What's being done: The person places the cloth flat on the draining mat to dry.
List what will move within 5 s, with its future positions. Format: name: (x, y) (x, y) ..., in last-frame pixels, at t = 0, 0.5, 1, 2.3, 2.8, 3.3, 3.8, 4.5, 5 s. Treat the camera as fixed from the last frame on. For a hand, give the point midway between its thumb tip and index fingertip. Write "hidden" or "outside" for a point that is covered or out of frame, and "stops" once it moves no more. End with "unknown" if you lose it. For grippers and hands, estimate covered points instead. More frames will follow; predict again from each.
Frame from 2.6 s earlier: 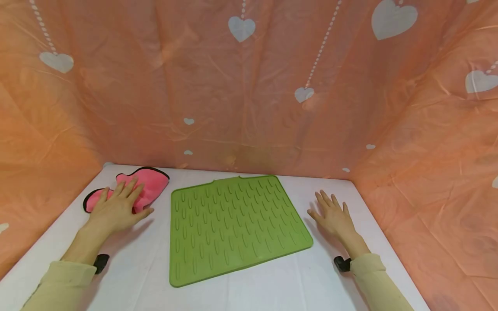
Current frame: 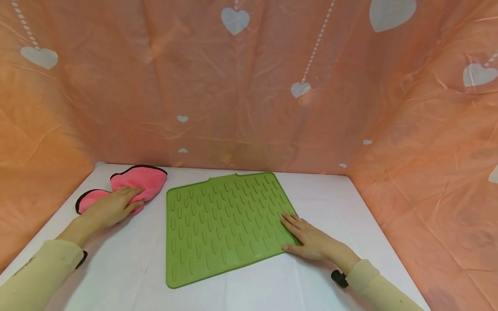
pink cloth with black trim: (132, 184) (133, 184) (134, 187) (218, 171) (235, 188) (232, 196) (232, 200) stops
left hand: (141, 197) (137, 192) (130, 175) (212, 153) (235, 171) (232, 179) (232, 187) (216, 181) (202, 195)

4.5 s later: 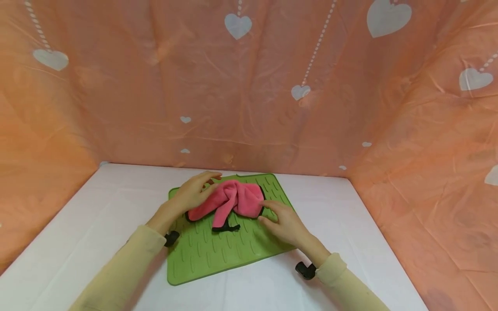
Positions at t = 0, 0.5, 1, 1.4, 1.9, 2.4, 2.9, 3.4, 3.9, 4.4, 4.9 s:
pink cloth with black trim: (230, 199) (230, 199) (229, 198) (231, 196) (231, 200) (238, 204) (240, 206) (239, 207) (239, 207) (241, 212) (241, 218)
left hand: (218, 181) (203, 194) (204, 205) (204, 203) (200, 197) (208, 207) (210, 212) (196, 209) (200, 217) (198, 224) (200, 228)
right hand: (256, 211) (227, 211) (219, 217) (227, 213) (247, 198) (264, 196) (267, 203) (273, 215) (271, 214) (280, 206) (283, 216)

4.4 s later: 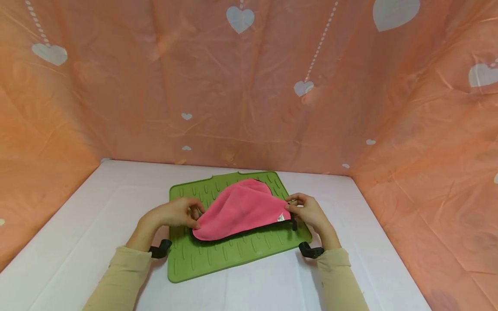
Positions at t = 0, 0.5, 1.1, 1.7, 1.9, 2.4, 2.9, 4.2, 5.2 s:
pink cloth with black trim: (242, 210) (243, 216) (241, 215) (236, 218) stops
left hand: (199, 222) (201, 226) (210, 215) (202, 218) (198, 223) (208, 209) (212, 209) (199, 202) (221, 189)
right hand: (282, 205) (285, 215) (260, 203) (257, 215) (257, 229) (261, 204) (259, 206) (263, 194) (262, 186)

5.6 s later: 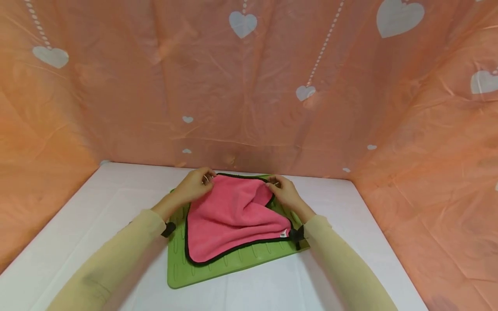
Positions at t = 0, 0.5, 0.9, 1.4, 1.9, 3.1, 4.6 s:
left hand: (211, 180) (203, 185) (197, 185) (193, 195) (190, 192) (191, 193) (189, 208)
right hand: (263, 182) (259, 187) (266, 190) (265, 194) (270, 183) (271, 178) (274, 191)

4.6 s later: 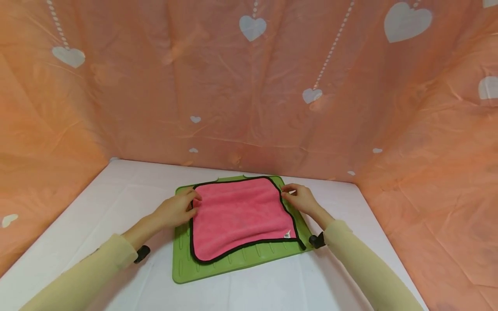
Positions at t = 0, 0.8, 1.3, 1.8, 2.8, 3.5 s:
left hand: (196, 206) (206, 257) (202, 264) (204, 266) (210, 259) (232, 206)
right hand: (279, 191) (284, 234) (285, 238) (292, 240) (288, 238) (256, 202)

